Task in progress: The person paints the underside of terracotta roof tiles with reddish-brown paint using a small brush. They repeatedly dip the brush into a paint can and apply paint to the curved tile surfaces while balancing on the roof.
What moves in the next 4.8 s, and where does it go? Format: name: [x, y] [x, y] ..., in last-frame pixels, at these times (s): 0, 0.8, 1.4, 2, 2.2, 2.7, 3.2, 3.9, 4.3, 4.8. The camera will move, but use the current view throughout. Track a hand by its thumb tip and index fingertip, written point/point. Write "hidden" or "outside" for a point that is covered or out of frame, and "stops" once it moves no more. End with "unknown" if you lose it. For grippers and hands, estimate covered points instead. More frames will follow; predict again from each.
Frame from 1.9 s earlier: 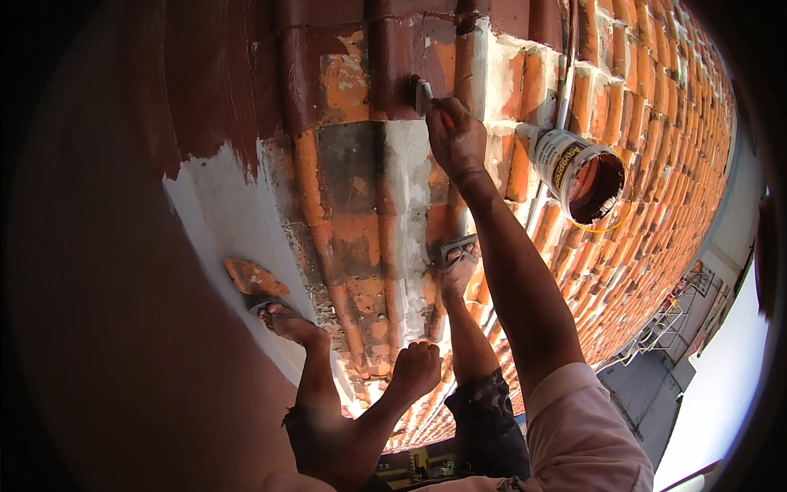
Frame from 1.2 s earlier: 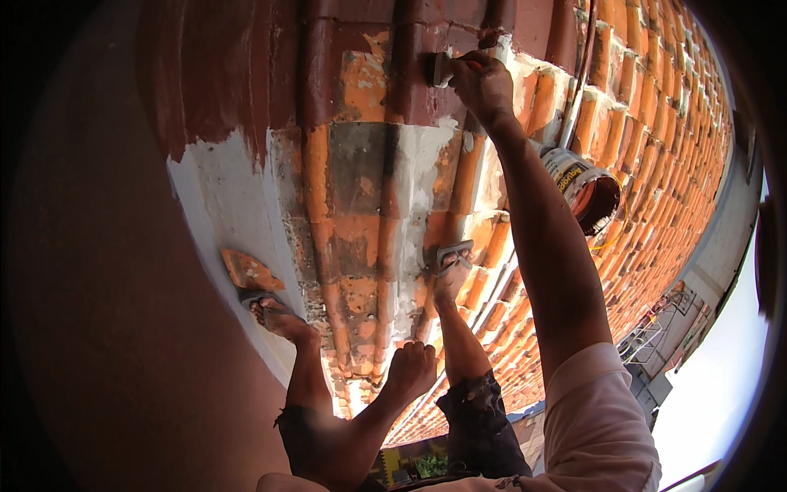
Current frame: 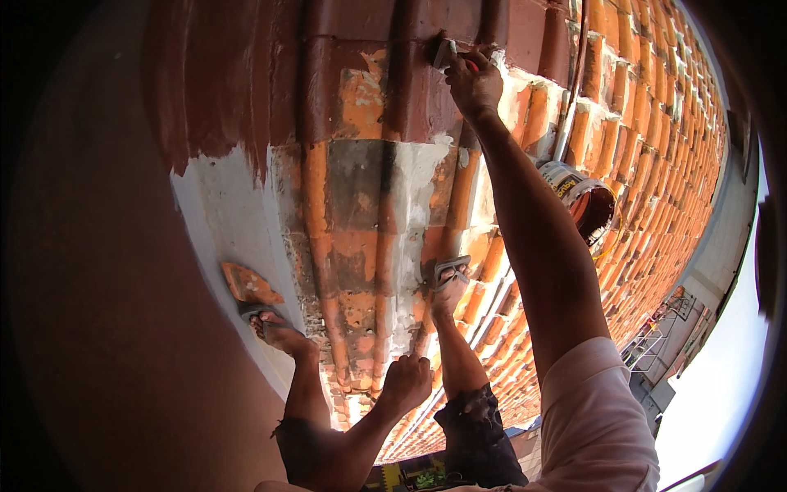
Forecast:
paintbrush with red-tipped handle: [450, 55] [462, 50] [471, 124] [453, 154] [440, 165] [394, 162] [379, 73] [373, 74] [359, 142] [608, 255]
right hand: [452, 53]/[452, 55] [484, 63]/[474, 59] [488, 122]/[482, 121] [451, 180]/[455, 170] [436, 182]/[439, 173] [397, 184]/[396, 166] [379, 97]/[382, 90] [371, 100]/[371, 86] [366, 163]/[360, 148] [621, 273]/[613, 269]

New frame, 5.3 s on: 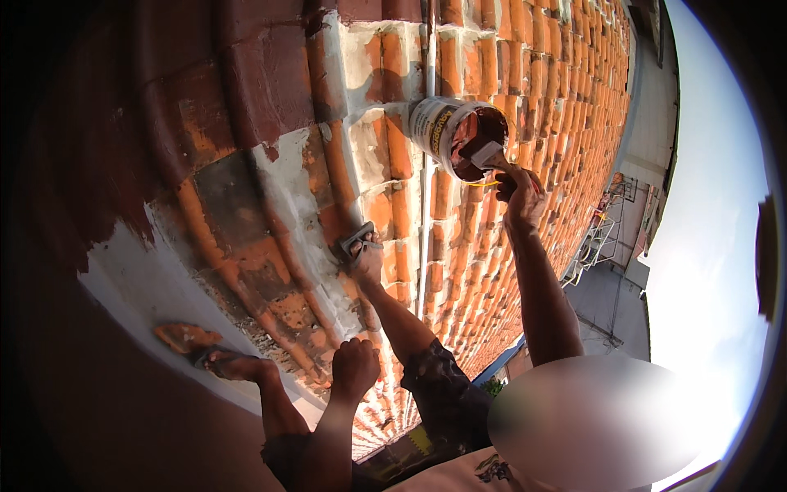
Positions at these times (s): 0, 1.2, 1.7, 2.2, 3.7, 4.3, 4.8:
paintbrush with red-tipped handle: [493, 159] [195, 103] [204, 153] [213, 116] [234, 128] [206, 181] [210, 139]
right hand: [515, 165]/[506, 167] [197, 102]/[202, 96] [207, 145]/[211, 138] [227, 131]/[217, 120] [235, 132]/[236, 129] [215, 194]/[213, 188] [213, 165]/[210, 161]

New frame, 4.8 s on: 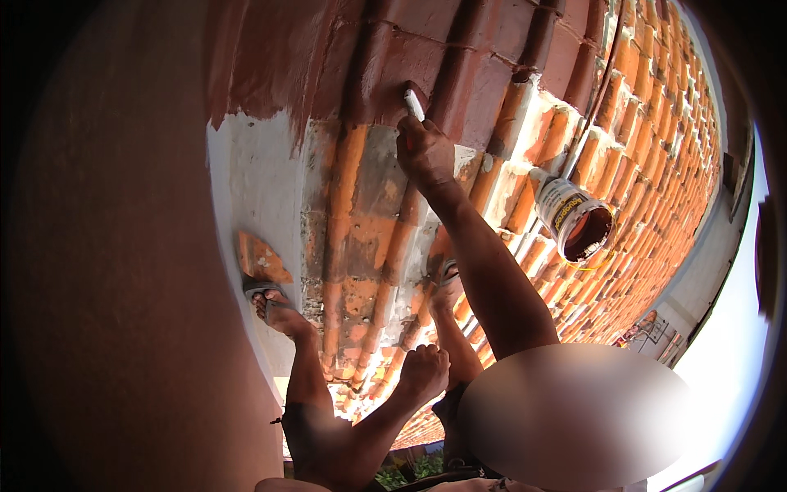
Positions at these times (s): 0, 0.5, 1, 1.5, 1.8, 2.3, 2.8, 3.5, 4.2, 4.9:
paintbrush with red-tipped handle: [416, 108] [427, 101] [389, 154] [416, 193] [487, 196] [602, 266] [586, 252] [273, 183] [249, 145] [258, 129]
left hand: [447, 364]/[438, 361] [448, 366]/[440, 362] [447, 368]/[438, 364] [431, 372]/[426, 368] [422, 367]/[417, 368] [384, 358]/[371, 356] [402, 382]/[393, 375] [276, 272]/[266, 252] [436, 386]/[422, 361] [448, 369]/[436, 354]
right hand: [404, 130]/[403, 125] [416, 136]/[413, 129] [394, 172]/[390, 165] [420, 222]/[419, 216] [496, 211]/[492, 206] [613, 275]/[604, 272] [599, 269]/[592, 262] [298, 179]/[294, 178] [258, 146]/[255, 143] [257, 130]/[268, 131]

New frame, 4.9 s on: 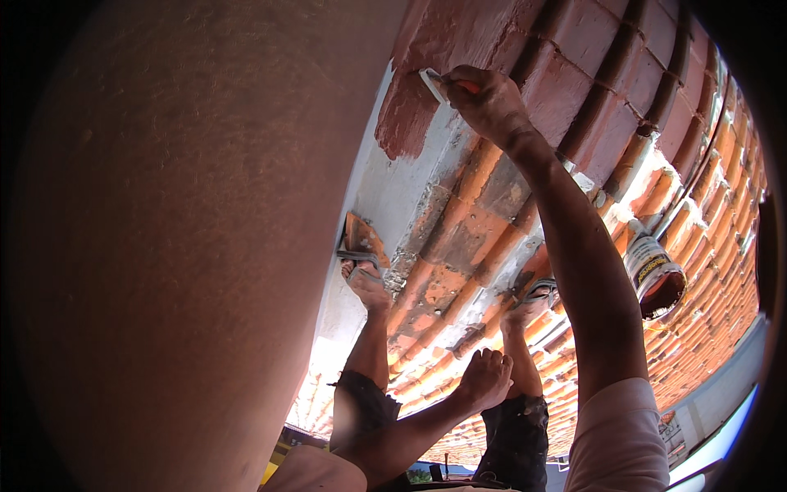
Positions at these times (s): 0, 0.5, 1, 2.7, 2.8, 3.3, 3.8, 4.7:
paintbrush with red-tipped handle: [437, 86] [396, 126] [398, 161] [464, 106] [489, 60] [499, 168] [672, 337] [578, 234]
left hand: [508, 380]/[503, 362] [510, 381]/[501, 365] [496, 373]/[499, 368] [502, 388]/[496, 375] [501, 390]/[496, 377] [496, 386]/[495, 375] [485, 381]/[471, 380] [482, 382]/[480, 376]
right hand: [438, 86]/[443, 93] [420, 106]/[409, 114] [431, 168]/[421, 164] [475, 107]/[471, 106] [496, 79]/[495, 74] [503, 185]/[503, 181] [679, 358]/[672, 354] [600, 263]/[591, 255]

